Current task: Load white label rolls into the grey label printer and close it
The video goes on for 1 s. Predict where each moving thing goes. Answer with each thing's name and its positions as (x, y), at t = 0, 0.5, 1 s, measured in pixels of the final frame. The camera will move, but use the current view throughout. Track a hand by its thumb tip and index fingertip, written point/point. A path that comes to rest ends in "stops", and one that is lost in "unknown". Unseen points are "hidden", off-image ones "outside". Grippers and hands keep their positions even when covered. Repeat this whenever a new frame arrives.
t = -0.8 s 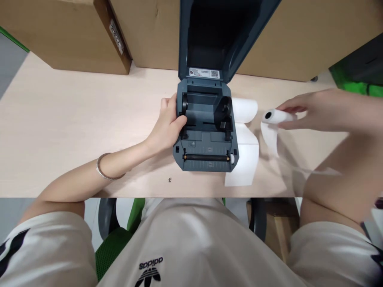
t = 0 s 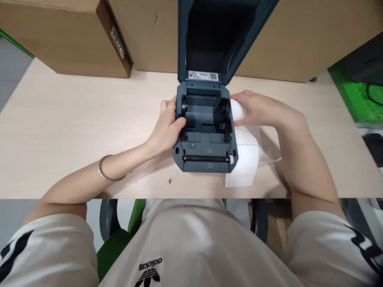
large white label roll: (239, 110) (270, 110) (201, 102)
right hand: (231, 123)/(223, 104) (259, 130)/(245, 100) (204, 117)/(200, 99)

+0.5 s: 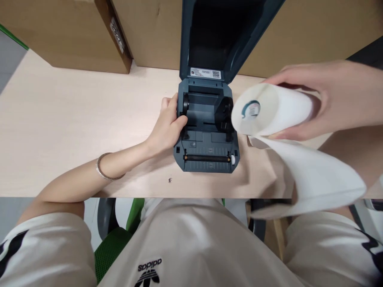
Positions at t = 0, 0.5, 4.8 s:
large white label roll: (274, 110) (203, 100) (205, 111)
left hand: (187, 118)/(188, 99) (185, 120)/(186, 96) (182, 124)/(179, 98)
right hand: (262, 130)/(249, 99) (206, 115)/(202, 97) unknown

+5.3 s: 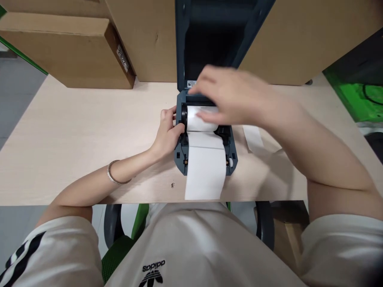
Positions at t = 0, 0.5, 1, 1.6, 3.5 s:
small white label roll: (253, 129) (253, 129) (253, 129) (253, 129) (197, 124)
large white label roll: (202, 119) (201, 114) (248, 108) (237, 116) (237, 116)
right hand: (196, 118)/(187, 100) (207, 130)/(196, 108) (243, 124)/(238, 106) (249, 108)/(242, 91) (194, 128)/(188, 124)

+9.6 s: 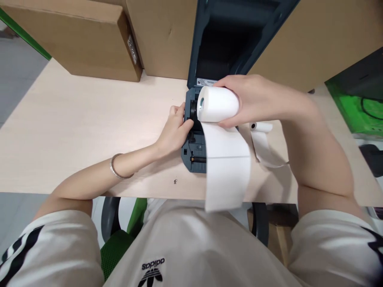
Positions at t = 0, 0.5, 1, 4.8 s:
large white label roll: (218, 104) (215, 102) (208, 115) (211, 117)
right hand: (222, 123)/(209, 96) (215, 118)/(209, 97) (207, 128)/(199, 106) (225, 64)/(215, 45)

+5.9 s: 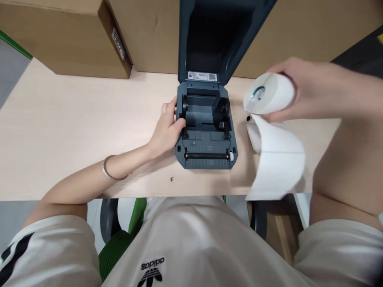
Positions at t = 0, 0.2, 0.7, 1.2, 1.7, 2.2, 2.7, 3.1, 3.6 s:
small white label roll: (251, 120) (251, 120) (251, 120) (259, 120) (303, 112) (199, 115) (200, 115) stops
large white label roll: (271, 93) (243, 107) (243, 115) stops
right hand: (253, 121)/(255, 86) (238, 123)/(233, 105) (240, 117)/(234, 95) (251, 127)/(246, 116) (270, 124)/(269, 120) (191, 118)/(193, 112) unknown

